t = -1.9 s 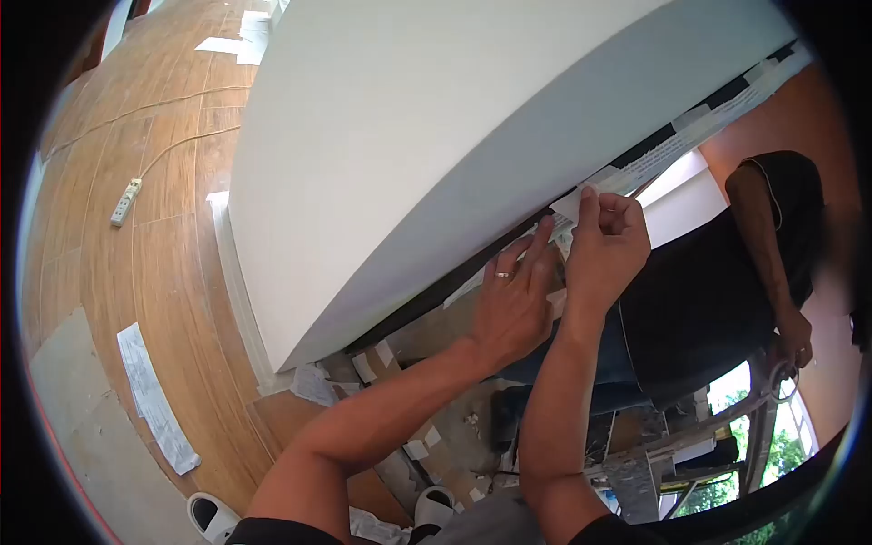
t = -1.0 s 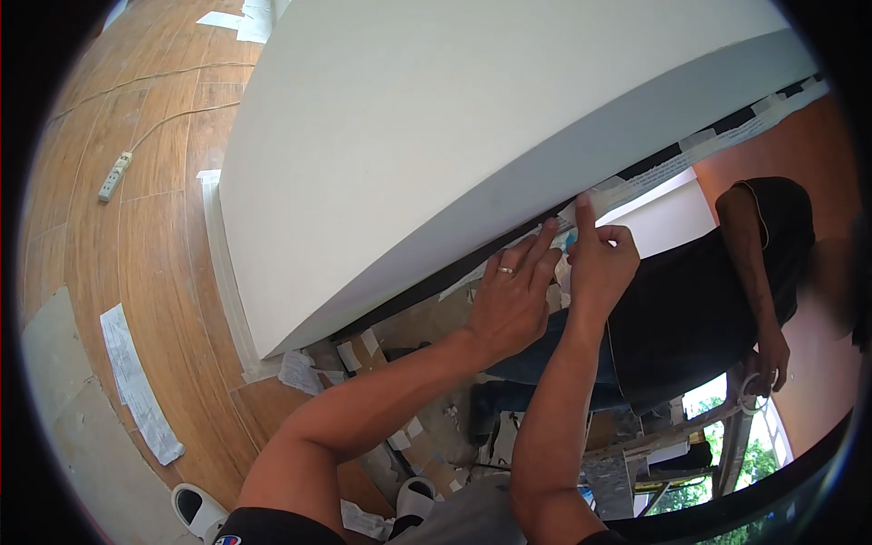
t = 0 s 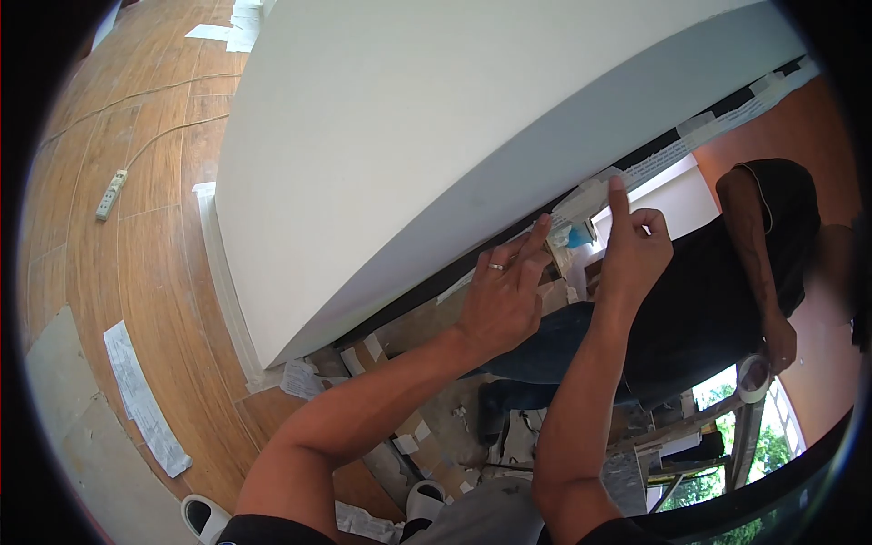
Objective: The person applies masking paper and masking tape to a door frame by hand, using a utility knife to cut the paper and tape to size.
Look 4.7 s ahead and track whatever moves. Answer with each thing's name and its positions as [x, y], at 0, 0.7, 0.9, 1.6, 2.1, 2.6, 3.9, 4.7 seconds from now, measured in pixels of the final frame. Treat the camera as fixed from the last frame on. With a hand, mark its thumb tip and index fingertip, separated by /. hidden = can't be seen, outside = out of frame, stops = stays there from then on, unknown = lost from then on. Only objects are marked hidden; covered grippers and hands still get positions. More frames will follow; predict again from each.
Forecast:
masking tape piece: hidden hidden hidden hidden [653, 315] [634, 318] [561, 348] [524, 313]
left hand: [522, 292]/[543, 258] [522, 291]/[544, 256] [524, 288]/[541, 256] [522, 283]/[542, 254] [528, 301]/[550, 261] [625, 324]/[596, 318] [545, 327]/[536, 323] [511, 317]/[500, 318]
right hand: [609, 182]/[622, 230] [584, 188]/[597, 228] [577, 209]/[575, 244] [601, 209]/[557, 233] [738, 296]/[724, 297] [638, 315]/[623, 321] [557, 336]/[552, 313] [522, 309]/[524, 305]

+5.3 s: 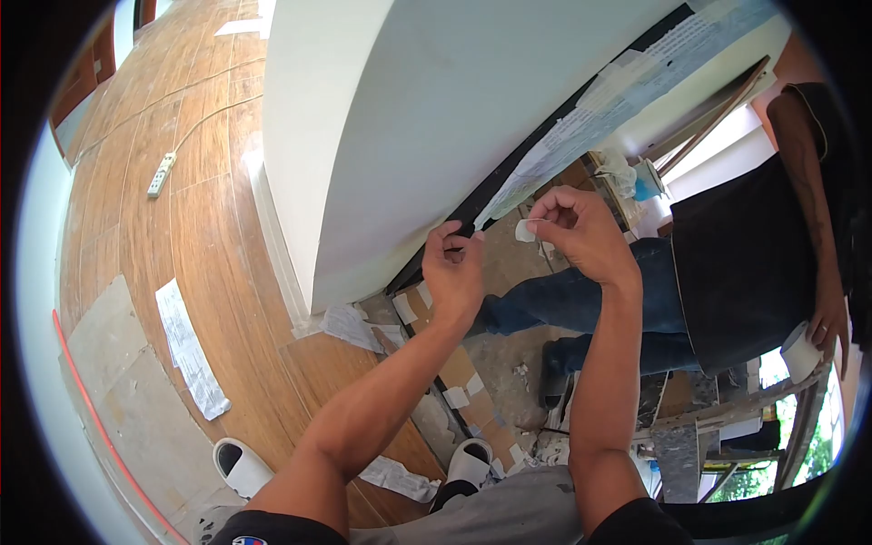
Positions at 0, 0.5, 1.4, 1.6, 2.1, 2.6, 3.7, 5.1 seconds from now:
masking tape piece: [526, 230] [514, 226] [503, 209] [517, 202] [462, 207] [462, 206] [468, 201] [473, 201]
left hand: [479, 234]/[466, 229] [479, 214]/[476, 217] [476, 209]/[475, 236] [476, 212]/[475, 238] [473, 220]/[485, 226] [473, 218]/[485, 224] [461, 204]/[494, 208] [490, 212]/[473, 208]
right hand: [531, 228]/[538, 227] [520, 222]/[527, 221] [515, 205]/[521, 202] [524, 197]/[530, 195] [473, 205]/[481, 206] [472, 206]/[479, 207] [472, 199]/[495, 184] [562, 196]/[556, 198]

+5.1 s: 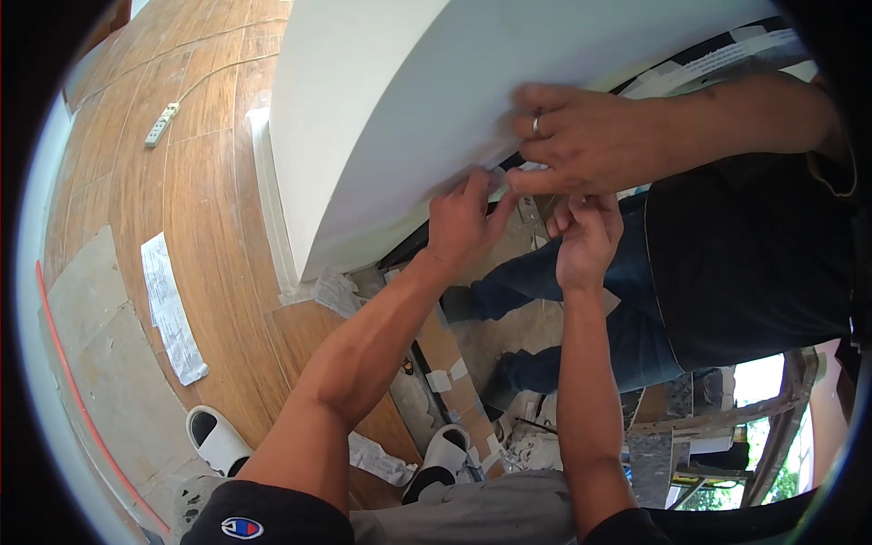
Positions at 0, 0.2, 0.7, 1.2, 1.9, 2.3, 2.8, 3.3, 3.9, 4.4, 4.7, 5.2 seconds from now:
masking tape piece: hidden hidden [559, 205] [551, 196] [540, 183] [570, 171] [546, 159] [541, 154] [551, 152] stops
left hand: [507, 193]/[491, 186] [518, 204]/[497, 191] [567, 204]/[547, 194] [565, 211]/[558, 199] [524, 175]/[525, 182] [529, 179]/[513, 176] [541, 165]/[525, 160] [536, 161]/[530, 164] [542, 162]/[533, 161] stops
right hand: [587, 186]/[580, 188] [574, 186]/[571, 186] [578, 198]/[572, 190] [587, 222]/[581, 194] [552, 181]/[555, 187] [586, 168]/[591, 172] [561, 160]/[567, 161] [556, 156]/[564, 156] [559, 155]/[569, 155] [556, 159]/[570, 131] [567, 145]/[567, 125] [568, 146]/[576, 132]

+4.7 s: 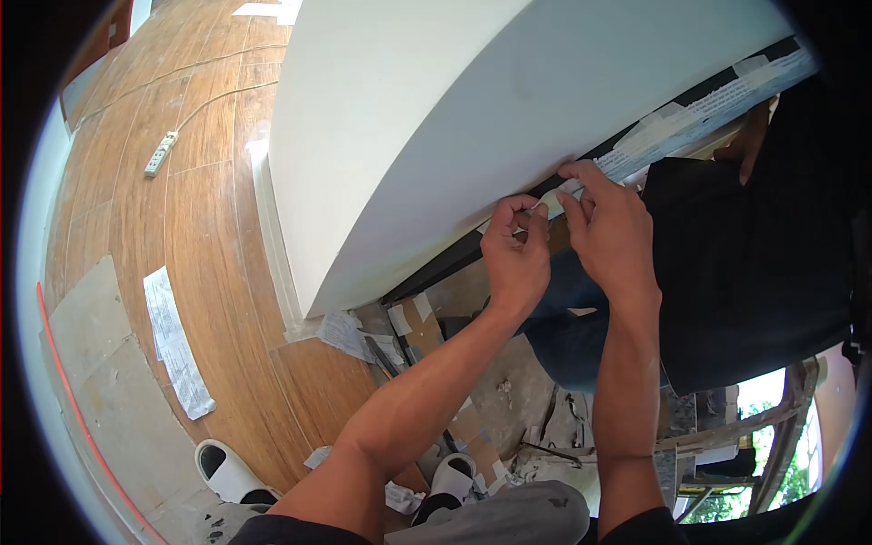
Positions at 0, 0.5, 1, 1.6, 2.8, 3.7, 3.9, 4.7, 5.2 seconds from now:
masking tape piece: [552, 203] [553, 199] [552, 199] [551, 200] [552, 199] [565, 189] [565, 189] hidden hidden
left hand: [543, 208]/[539, 207] [542, 208]/[534, 201] [539, 206]/[533, 209] [542, 202]/[537, 208] [525, 193]/[529, 219] [560, 207]/[553, 184] [571, 199]/[555, 186] [551, 241]/[532, 205] [473, 384]/[460, 376]
right hand: [569, 194]/[570, 174] [570, 194]/[579, 179] [570, 188]/[577, 176] [567, 185]/[574, 181] [575, 181]/[597, 194] [606, 219]/[593, 245] [579, 246]/[569, 269] [504, 291]/[506, 304] [417, 357]/[420, 356]

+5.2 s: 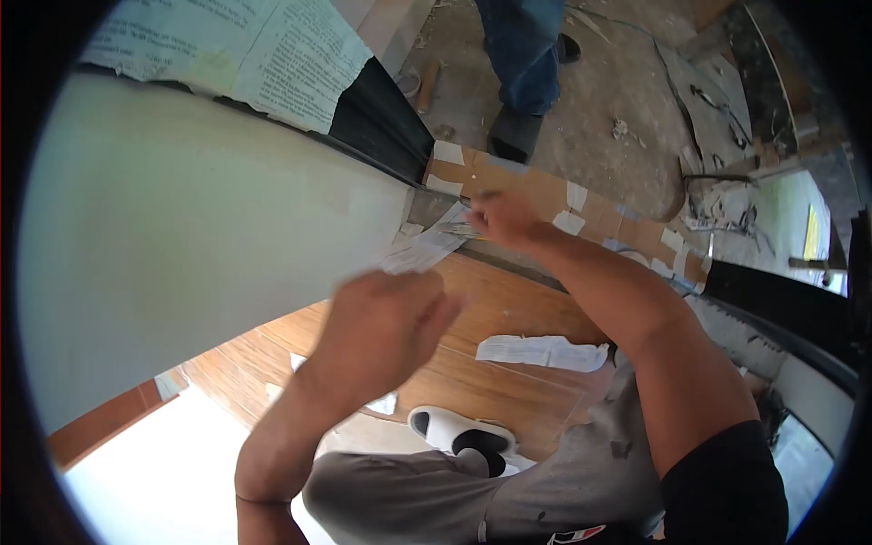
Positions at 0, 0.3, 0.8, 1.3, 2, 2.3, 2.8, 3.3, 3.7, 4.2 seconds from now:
yellow utility knife: [502, 240] [502, 240] [552, 272] [657, 518] [652, 470] stops
printed paper strip: [429, 245] [429, 245] [446, 233] [447, 361] stops
crumpled printed paper sheet: hidden hidden hidden [582, 496] [582, 496] [582, 496] [582, 496] outside [638, 505] [626, 474]
left hand: [455, 301]/[422, 316] [458, 375]/[444, 348] [408, 264]/[401, 269] [534, 346]/[524, 326] [596, 400]/[603, 375] [604, 412]/[609, 390] [614, 411]/[619, 394] [633, 472]/[639, 458] [680, 482]/[663, 491] [690, 443]/[683, 449]
right hand: [476, 217]/[479, 212] [498, 246]/[497, 230] [583, 298]/[581, 274] [636, 518]/[637, 517] [647, 495]/[647, 501] [620, 531]/[626, 541] outside outside [670, 527]/[668, 518] [667, 512]/[678, 520]

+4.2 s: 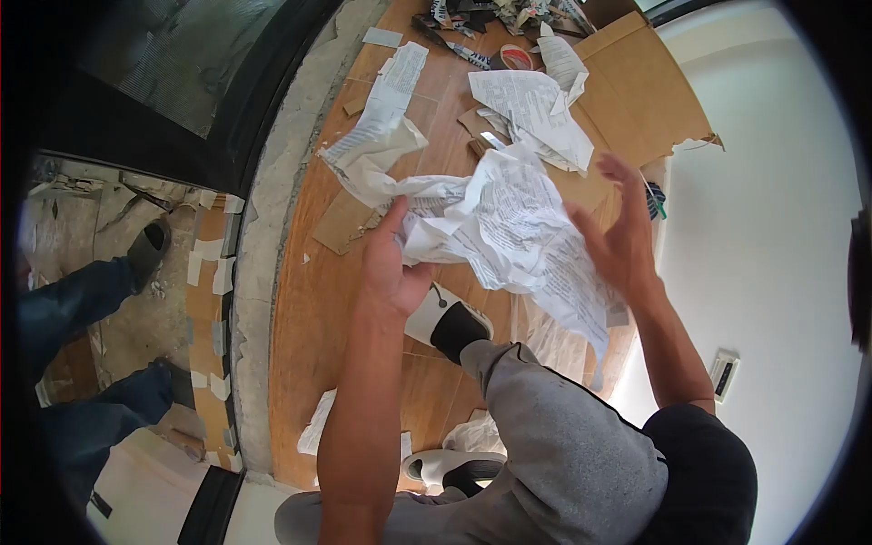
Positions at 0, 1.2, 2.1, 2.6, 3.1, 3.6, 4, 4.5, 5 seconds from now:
crumpled printed paper sheet: [518, 232] [472, 219] [450, 212] [447, 207] [588, 183] [669, 78] [378, 307] [360, 347] [349, 332]
crumpled paper scrap: hidden hidden hidden hidden [416, 228] [510, 198] [524, 202] stops
left hand: [397, 197]/[426, 190] [458, 285]/[460, 251] [434, 266]/[446, 244] [413, 266]/[415, 263] [371, 251]/[377, 245] [568, 247]/[550, 213] [299, 329]/[289, 297] [273, 372]/[270, 358] [261, 376]/[260, 366]
right hand: [565, 208]/[598, 164] [488, 240]/[498, 258] [483, 281]/[498, 226] [525, 240]/[528, 230] [657, 154]/[655, 160] [701, 164]/[703, 158] [437, 329]/[432, 220] [396, 273]/[398, 248] [388, 245]/[386, 248]

